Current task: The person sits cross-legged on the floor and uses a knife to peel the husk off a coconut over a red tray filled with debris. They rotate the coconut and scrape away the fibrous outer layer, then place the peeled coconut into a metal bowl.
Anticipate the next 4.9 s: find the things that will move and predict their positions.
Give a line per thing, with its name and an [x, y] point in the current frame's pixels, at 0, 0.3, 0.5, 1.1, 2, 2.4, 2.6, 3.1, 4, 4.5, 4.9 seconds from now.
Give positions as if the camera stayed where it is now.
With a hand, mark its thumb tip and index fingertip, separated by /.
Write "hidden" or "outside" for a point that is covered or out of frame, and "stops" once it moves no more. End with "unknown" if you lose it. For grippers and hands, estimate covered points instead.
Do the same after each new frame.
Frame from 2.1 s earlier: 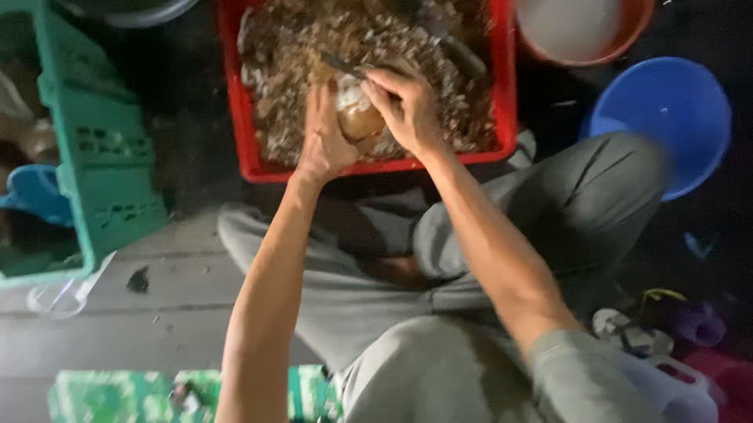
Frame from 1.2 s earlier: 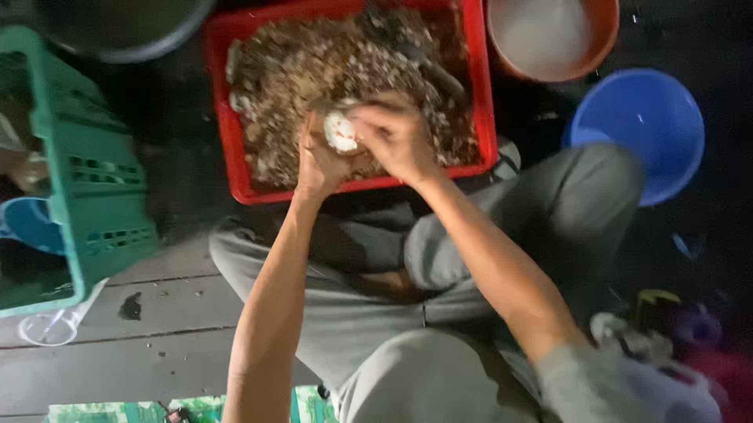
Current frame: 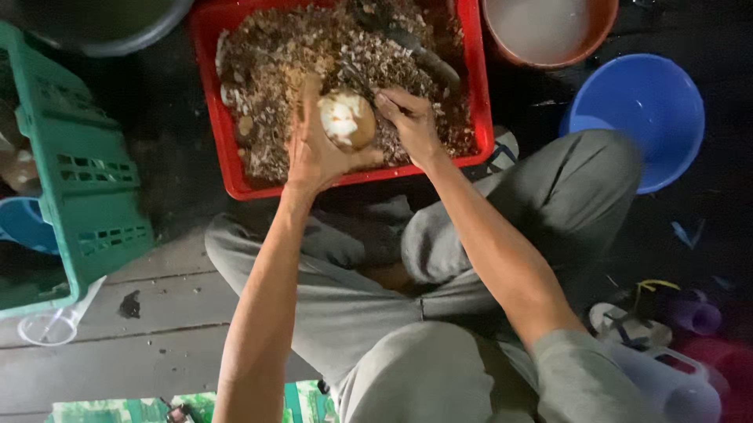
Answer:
partly peeled coconut: [347, 121] [340, 120] [334, 121] [348, 109] [333, 131] [345, 125] [343, 120] [351, 124] [337, 120] [345, 122] [352, 120]
small dark-bladed knife: [369, 89] [323, 100] [310, 121] [364, 82] [306, 130] [386, 84] [317, 132] [337, 92] [309, 122] [341, 88] [374, 82]
left hand: [379, 158]/[312, 83] [377, 138]/[326, 93] [377, 138]/[340, 103] [371, 135]/[329, 99] [319, 129]/[329, 119] [372, 160]/[307, 94] [308, 122]/[329, 89] [368, 143]/[314, 102] [375, 141]/[327, 95] [374, 148]/[310, 99] [381, 165]/[314, 89]
right hand: [376, 106]/[369, 101] [337, 110]/[342, 112] [339, 117]/[338, 111] [369, 104]/[365, 96] [329, 134]/[331, 130] [398, 88]/[393, 92] [343, 133]/[345, 127] [331, 112]/[332, 107] [335, 124]/[337, 116] [348, 110]/[350, 112] [381, 104]/[378, 108]

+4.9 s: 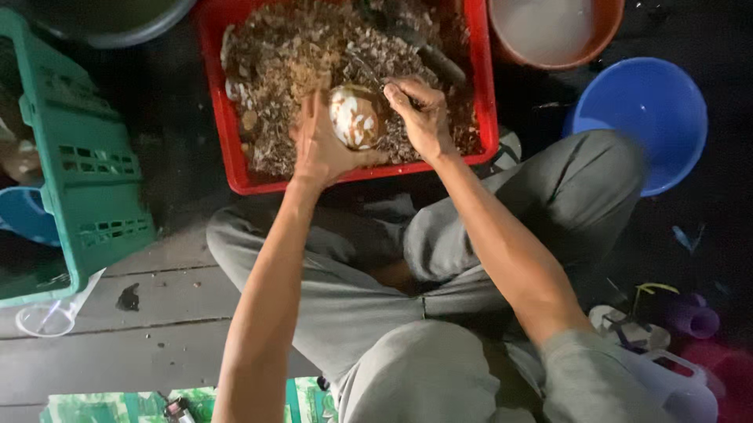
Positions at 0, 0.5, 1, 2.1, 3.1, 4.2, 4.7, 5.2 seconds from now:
partly peeled coconut: [356, 118] [343, 115] [349, 120] [341, 122] [340, 112] [333, 123] [350, 122] [344, 119]
small dark-bladed knife: [379, 80] [320, 108] [336, 100] [329, 89] [324, 107] [332, 111] [354, 90] [356, 88]
left hand: [384, 163]/[319, 86] [373, 135]/[337, 86] [383, 144]/[319, 92] [372, 151]/[328, 98] [368, 143]/[338, 107] [369, 131]/[338, 99] [369, 122]/[342, 90] [364, 133]/[318, 94]
right hand: [385, 102]/[383, 106] [342, 119]/[338, 106] [359, 110]/[356, 111] [336, 101]/[336, 98] [352, 108]/[345, 101] [356, 118]/[352, 108] [353, 101]/[352, 107] [352, 105]/[351, 99]

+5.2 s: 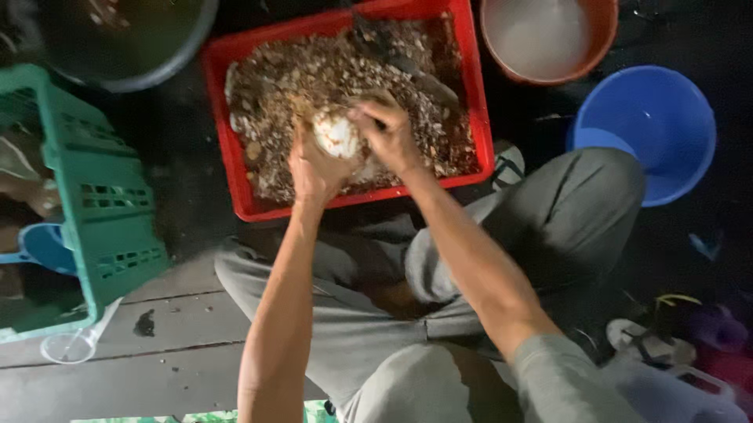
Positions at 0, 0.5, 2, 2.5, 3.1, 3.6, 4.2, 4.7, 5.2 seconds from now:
small dark-bladed knife: [347, 103] [355, 104] [322, 131] [343, 117] [315, 129] [344, 114] [319, 109] [315, 118] [307, 142]
left hand: [359, 147]/[311, 111] [356, 158]/[302, 103] [363, 153]/[344, 126] [356, 150]/[313, 113] [359, 155]/[340, 123] [359, 147]/[318, 105] [358, 142]/[311, 108] [363, 153]/[325, 104] [363, 148]/[314, 107]
right hand: [344, 120]/[343, 114] [368, 127]/[364, 118] [343, 126]/[341, 122] [352, 128]/[349, 115] [342, 129]/[342, 130] [349, 119]/[345, 105] [340, 127]/[336, 120] [337, 124]/[339, 126] [331, 133]/[330, 126]

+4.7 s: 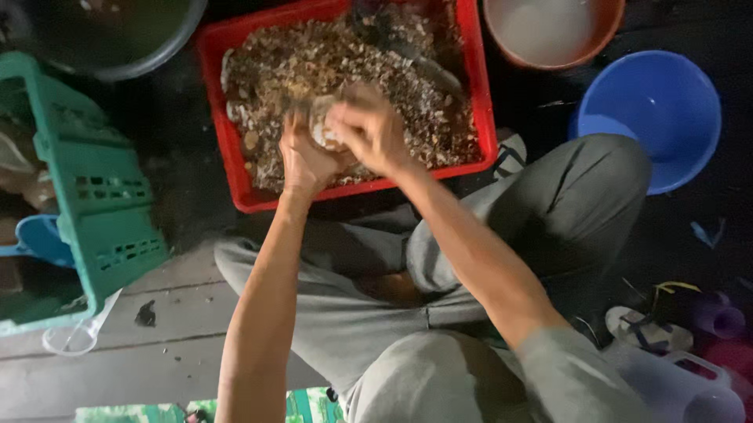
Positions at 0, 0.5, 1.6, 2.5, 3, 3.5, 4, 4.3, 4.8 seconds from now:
partly peeled coconut: [332, 123] [333, 125] [349, 126] [339, 132] [334, 133] [337, 136] [339, 129] [341, 135] [339, 137]
small dark-bladed knife: [318, 108] [310, 132] [354, 105] [382, 92] [375, 101] [368, 113] [370, 115] [352, 112] [320, 91]
left hand: [367, 144]/[328, 93] [366, 139]/[317, 97] [364, 153]/[319, 90] [354, 172]/[308, 80] [363, 155]/[294, 101] [361, 155]/[325, 97] [362, 157]/[317, 91] [367, 155]/[320, 102] [363, 152]/[312, 104]
right hand: [340, 114]/[342, 116] [334, 123]/[333, 116] [359, 107]/[354, 95] [395, 113]/[389, 104] [389, 113]/[383, 105] [382, 118]/[371, 117] [381, 120]/[372, 120] [361, 126]/[358, 123] [335, 114]/[332, 110]

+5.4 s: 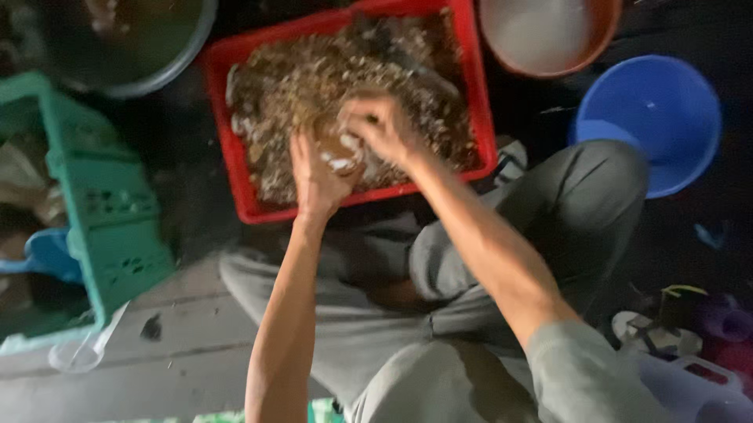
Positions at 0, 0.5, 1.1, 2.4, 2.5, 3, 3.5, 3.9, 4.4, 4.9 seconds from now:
small dark-bladed knife: [334, 109] [333, 108] [336, 113] [364, 115] [325, 125] [344, 115] [339, 115] [345, 102] [359, 106] [326, 126]
left hand: [365, 159]/[309, 111] [361, 159]/[304, 118] [352, 161]/[299, 116] [365, 157]/[309, 101] [364, 151]/[334, 110] [369, 154]/[342, 116] [368, 156]/[314, 112] [369, 148]/[322, 116] [369, 154]/[304, 104] [355, 157]/[321, 103]
right hand: [341, 123]/[344, 128] [343, 126]/[336, 119] [346, 123]/[343, 115] [369, 127]/[368, 114] [348, 125]/[346, 118] [356, 114]/[353, 104] [356, 118]/[353, 112] [348, 122]/[344, 116] [363, 116]/[368, 131] [352, 130]/[350, 123]

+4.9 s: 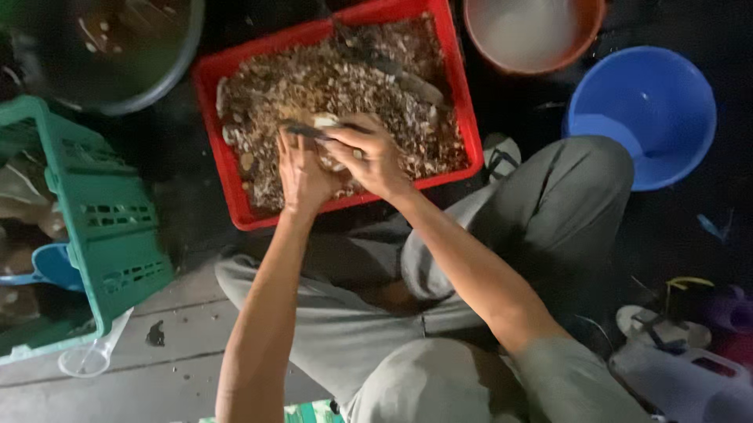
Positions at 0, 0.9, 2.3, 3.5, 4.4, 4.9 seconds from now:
small dark-bladed knife: [319, 134] [348, 113] [323, 122] [349, 111] [310, 130] [312, 157]
left hand: [348, 162]/[311, 112] [349, 163]/[310, 113] [360, 154]/[315, 120] [357, 171]/[321, 118] [362, 170]/[328, 127] [370, 169]/[352, 131]
right hand: [344, 136]/[342, 129] [343, 125]/[341, 115] [334, 140]/[333, 138] [356, 126]/[350, 125] [324, 134]/[327, 130] [334, 138]/[337, 140]

